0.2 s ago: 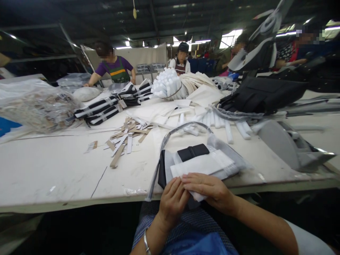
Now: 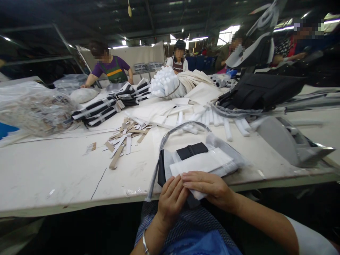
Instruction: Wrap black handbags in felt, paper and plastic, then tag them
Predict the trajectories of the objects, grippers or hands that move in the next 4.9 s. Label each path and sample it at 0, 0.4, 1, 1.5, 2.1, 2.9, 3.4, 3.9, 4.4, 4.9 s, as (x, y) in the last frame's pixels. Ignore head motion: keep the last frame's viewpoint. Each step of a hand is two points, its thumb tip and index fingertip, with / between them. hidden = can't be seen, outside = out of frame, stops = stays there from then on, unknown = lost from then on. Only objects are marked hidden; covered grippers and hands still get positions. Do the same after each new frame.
white felt strip: (197, 193) (192, 198) (194, 197) (196, 200) (192, 200) (201, 221) (200, 222) (200, 228) (190, 189) (184, 177)
left hand: (186, 192)/(189, 186) (183, 189)/(182, 181) (185, 191)/(190, 180) (189, 192)/(190, 179) (182, 187)/(192, 181) (183, 186)/(192, 181) (183, 187)/(192, 181) (183, 185)/(191, 180) (183, 188)/(187, 184) (178, 186)/(182, 179)
right hand: (199, 193)/(184, 187) (194, 196)/(184, 193) (206, 206)/(199, 199) (196, 182)/(193, 182) (196, 203)/(195, 206) (213, 222)/(202, 201) (208, 222)/(195, 217) (209, 234)/(195, 225) (194, 181)/(182, 180) (184, 170)/(186, 171)

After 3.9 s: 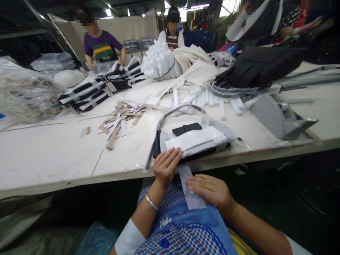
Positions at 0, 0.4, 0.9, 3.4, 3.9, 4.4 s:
white felt strip: (190, 188) (182, 159) (177, 151) hidden hidden (176, 146)
left hand: (176, 158)/(184, 153) (176, 160)/(180, 157) (172, 158)/(175, 152) unknown
right hand: (197, 193)/(186, 187) (186, 152)/(175, 153) (177, 146)/(179, 147) (326, 127)/(322, 128) (316, 132)/(310, 136) (307, 148)/(299, 144)

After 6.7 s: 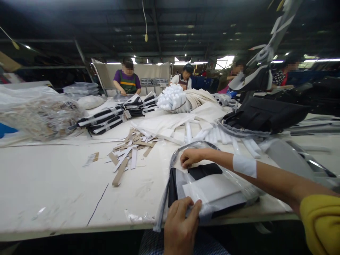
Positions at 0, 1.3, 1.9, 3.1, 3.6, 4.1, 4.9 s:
black handbag wrapped in white felt: (210, 188) (214, 186) (209, 174) hidden hidden (222, 137) (213, 153)
rolled black strap in white wrapping: hidden hidden hidden (186, 118) (185, 119) (199, 101) (254, 145)
left hand: (193, 211)/(200, 201) (188, 215)/(192, 198) (167, 175)/(159, 161) (191, 121)/(189, 119) (187, 117)/(185, 118) (200, 89)/(197, 99) (227, 113)/(223, 121)
right hand: (182, 170)/(183, 169) (213, 157)/(210, 150) (250, 165)/(251, 150) unknown

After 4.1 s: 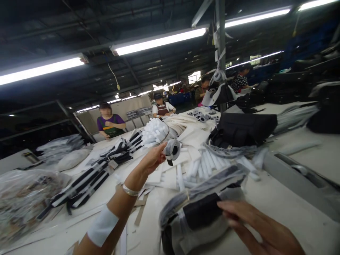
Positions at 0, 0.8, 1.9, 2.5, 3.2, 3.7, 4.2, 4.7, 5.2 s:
black handbag wrapped in white felt: (202, 216) (197, 251) (197, 250) (202, 251) (210, 217) (211, 215) (212, 213) (207, 246) (203, 251)
rolled black strap in white wrapping: (172, 149) (238, 227) (204, 218) (202, 214) (181, 178) (185, 183) (190, 189) (193, 206) (203, 209)
brown and white cardboard strip: hidden hidden hidden hidden hidden (330, 177) (334, 159) (218, 206) (196, 191)
left hand: (168, 141)/(170, 147) (194, 191)/(196, 192) (202, 200)/(196, 184) (206, 210)/(201, 198) (176, 176)/(172, 168) unknown
right hand: (226, 224)/(219, 208) (242, 238)/(234, 223) (210, 206)/(208, 202) (207, 205)/(204, 202) outside outside outside/(337, 170) (239, 223)/(230, 217) (205, 208)/(195, 205)

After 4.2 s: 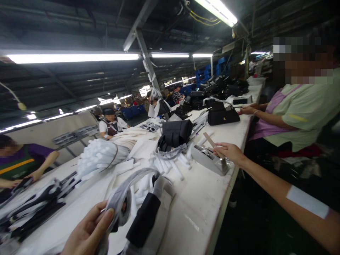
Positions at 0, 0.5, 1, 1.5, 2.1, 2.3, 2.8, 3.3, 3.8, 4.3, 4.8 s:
black handbag wrapped in white felt: (146, 218) outside outside outside outside outside outside outside outside (132, 249) (135, 239)
rolled black strap in white wrapping: (122, 208) (116, 225) (127, 222) (123, 233) (119, 238) (117, 241) hidden hidden hidden (103, 248) (103, 245)
brown and white cardboard strip: (211, 142) (147, 209) (120, 207) (116, 209) (133, 233) (122, 226) (120, 215) (122, 222) (123, 218) (118, 221) (119, 221)
left hand: (117, 207)/(118, 200) (119, 207)/(125, 205) (124, 213)/(128, 208) (124, 215)/(114, 184) (123, 218)/(120, 197) (125, 220)/(123, 207) (115, 224)/(122, 211) (113, 237)/(116, 215) (120, 238)/(120, 211) (120, 227)/(118, 216) (119, 224)/(115, 214)
right hand: (214, 147)/(214, 147) (159, 214)/(160, 213) (126, 221)/(125, 222) (126, 217)/(127, 223) (127, 237)/(123, 224) (123, 228)/(122, 222) (127, 215)/(131, 217) (123, 219)/(130, 224) (124, 224)/(126, 224) (150, 203)/(146, 201) (212, 155)/(214, 157)

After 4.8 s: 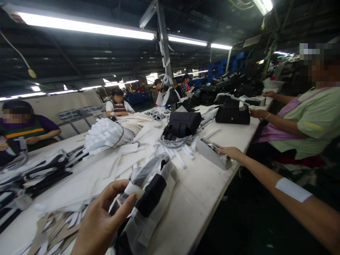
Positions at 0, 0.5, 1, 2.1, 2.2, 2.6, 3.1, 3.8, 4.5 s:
black handbag wrapped in white felt: (149, 207) (149, 208) (145, 212) (128, 245) (129, 244) (134, 240) (142, 229) (144, 230) (141, 228)
rolled black strap in white wrapping: (121, 207) (121, 207) (116, 202) (126, 212) (127, 211) (124, 210) (126, 205) (134, 203) (139, 203)
brown and white cardboard strip: (134, 191) (133, 191) (128, 187) (132, 193) (133, 192) (134, 192) (136, 188) (140, 190) (145, 192)
left hand: (136, 192)/(129, 185) (136, 195)/(128, 185) (131, 187)/(127, 181) (133, 203)/(131, 194) (133, 202)/(131, 194) (135, 197)/(133, 191) (135, 191)/(132, 186) (140, 193)/(137, 188) (147, 201)/(139, 194)
right hand: (218, 150)/(220, 152) (230, 147)/(228, 149) (226, 162)/(229, 165) (134, 196)/(144, 203) (133, 195)/(145, 201) (138, 188)/(149, 209) (159, 187)/(158, 170) (144, 191)/(144, 193) (140, 196)/(144, 186)

